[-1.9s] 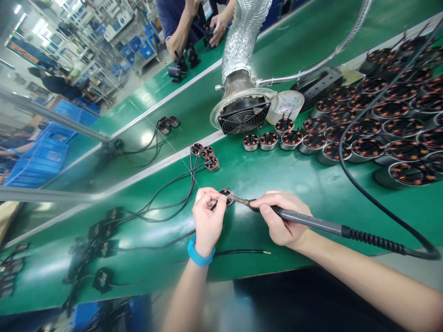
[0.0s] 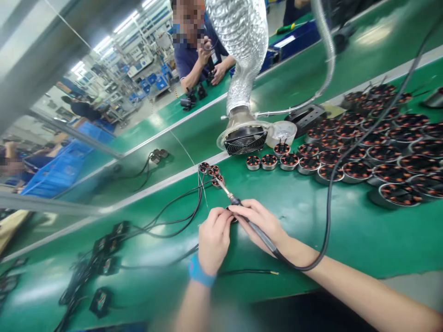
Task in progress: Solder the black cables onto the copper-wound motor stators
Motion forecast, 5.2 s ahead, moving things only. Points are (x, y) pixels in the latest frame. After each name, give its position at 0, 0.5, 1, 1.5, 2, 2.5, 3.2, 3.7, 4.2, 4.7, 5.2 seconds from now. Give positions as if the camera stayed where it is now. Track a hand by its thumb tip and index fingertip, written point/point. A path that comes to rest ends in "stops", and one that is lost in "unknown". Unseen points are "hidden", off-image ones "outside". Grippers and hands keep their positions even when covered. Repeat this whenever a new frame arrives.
grey soldering iron: (252, 225) (253, 224) (295, 214) (293, 222) (299, 218) (254, 214) (253, 219) (250, 224) (247, 229) (248, 225) (249, 222)
thin silver solder wire: (195, 166) (189, 165) (189, 170) (189, 170) (189, 170) (188, 168) (189, 168) (187, 165) (186, 167) (184, 170) (183, 171)
left hand: (230, 218)/(237, 214) (230, 212)/(235, 214) (231, 208)/(234, 213) (231, 208)/(234, 213) (231, 208)/(233, 214) (230, 208)/(234, 212) (227, 217)/(228, 221) (232, 217)/(229, 218) (229, 227)/(230, 225) (241, 212)/(238, 218) (240, 218)/(235, 217)
right hand: (241, 216)/(230, 206) (240, 213)/(230, 204) (265, 205)/(258, 205) (263, 214)/(256, 215) (267, 209)/(259, 209) (238, 218)/(235, 194) (245, 216)/(232, 200) unknown

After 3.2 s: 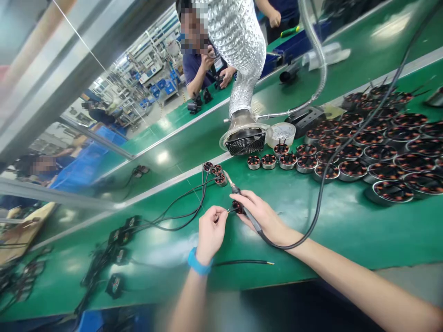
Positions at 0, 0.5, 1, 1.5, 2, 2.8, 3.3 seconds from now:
grey soldering iron: (248, 213) (245, 217) (242, 221) (243, 218) (244, 215) (249, 209) (250, 207)
thin silver solder wire: (190, 167) (189, 164) (188, 166) (186, 169) (185, 169) (196, 160) (185, 168)
left hand: (224, 211)/(226, 215) (230, 212)/(228, 214) (227, 221)/(228, 219) (236, 206)/(235, 212) (236, 211)/(232, 211) (236, 212)/(230, 214) (232, 205)/(231, 215)

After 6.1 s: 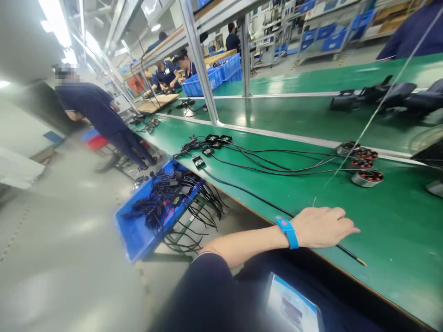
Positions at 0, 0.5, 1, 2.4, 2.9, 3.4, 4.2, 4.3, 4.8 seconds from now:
thin silver solder wire: (367, 125) (346, 149) (352, 156) (413, 123) (382, 140) (393, 161) outside outside (438, 143)
left hand: (363, 232)/(344, 230) (356, 227)/(357, 237) (375, 226)/(363, 234) (439, 211)/(426, 215) (428, 219)/(402, 216) (440, 220)/(388, 219) outside outside outside/(439, 234)

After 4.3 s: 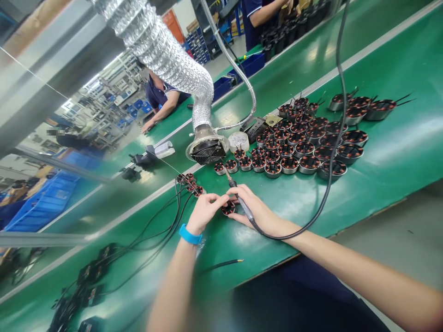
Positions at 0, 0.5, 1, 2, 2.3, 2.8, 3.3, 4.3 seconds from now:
grey soldering iron: (243, 204) (242, 203) (242, 203) (226, 208) (226, 212) (220, 229) (227, 221) (225, 220)
copper-wound motor stator: (229, 207) (230, 208) (228, 207) (215, 211) (213, 210) (208, 212) (209, 211) (212, 212)
thin silver solder wire: (182, 174) (182, 176) (183, 173) (167, 192) (169, 183) (166, 183) (164, 187) (165, 191)
left hand: (228, 196)/(228, 206) (232, 204)/(228, 209) (230, 203)/(232, 209) (206, 221)/(210, 222) (209, 219)/(212, 223) (202, 218)/(205, 224) (206, 221)/(209, 225) (210, 220)/(213, 226)
right hand: (231, 214)/(227, 196) (231, 215)/(227, 196) (230, 214)/(226, 196) (218, 217)/(208, 201) (212, 214)/(205, 205) (210, 225)/(203, 224) (209, 221)/(210, 215) (214, 219)/(205, 214)

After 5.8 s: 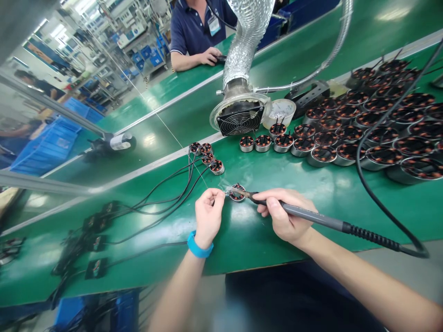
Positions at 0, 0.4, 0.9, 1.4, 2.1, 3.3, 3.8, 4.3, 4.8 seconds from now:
grey soldering iron: (298, 211) (297, 209) (256, 198) (255, 196) (250, 203) (303, 225) (311, 221) (293, 219) (261, 208)
thin silver solder wire: (183, 150) (184, 150) (184, 148) (191, 144) (190, 145) (188, 151) (188, 151) (188, 150) (189, 145)
left hand: (223, 191)/(224, 197) (223, 192)/(224, 197) (224, 191)/(225, 197) (232, 188)/(232, 193) (231, 192)/(230, 199) stops
right hand: (266, 197)/(254, 198) (268, 194)/(256, 193) (243, 199)/(239, 173) (237, 198)/(234, 175) (240, 198)/(229, 182) (271, 210)/(262, 213) (277, 207)/(268, 208) (262, 204)/(253, 199) (243, 197)/(234, 185)

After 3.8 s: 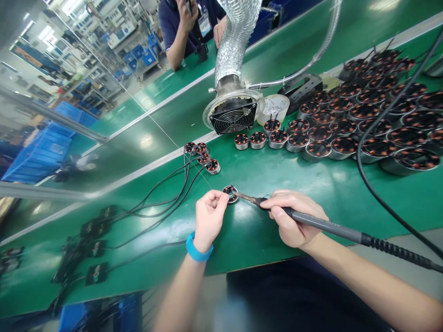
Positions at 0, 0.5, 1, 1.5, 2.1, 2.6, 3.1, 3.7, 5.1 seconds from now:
grey soldering iron: (306, 219) (287, 217) (256, 206) (251, 207) (247, 203) (246, 198) (297, 200) (300, 209) (252, 196)
thin silver solder wire: (182, 152) (182, 151) (183, 146) (190, 133) (181, 140) (182, 142) (181, 144) stops
right hand: (273, 205)/(263, 206) (257, 202)/(248, 198) (239, 196)/(228, 185) (238, 195)/(225, 186) (239, 195)/(224, 185) (237, 191)/(225, 184) (264, 188)/(258, 186) (266, 199)/(258, 201) (238, 201)/(232, 178)

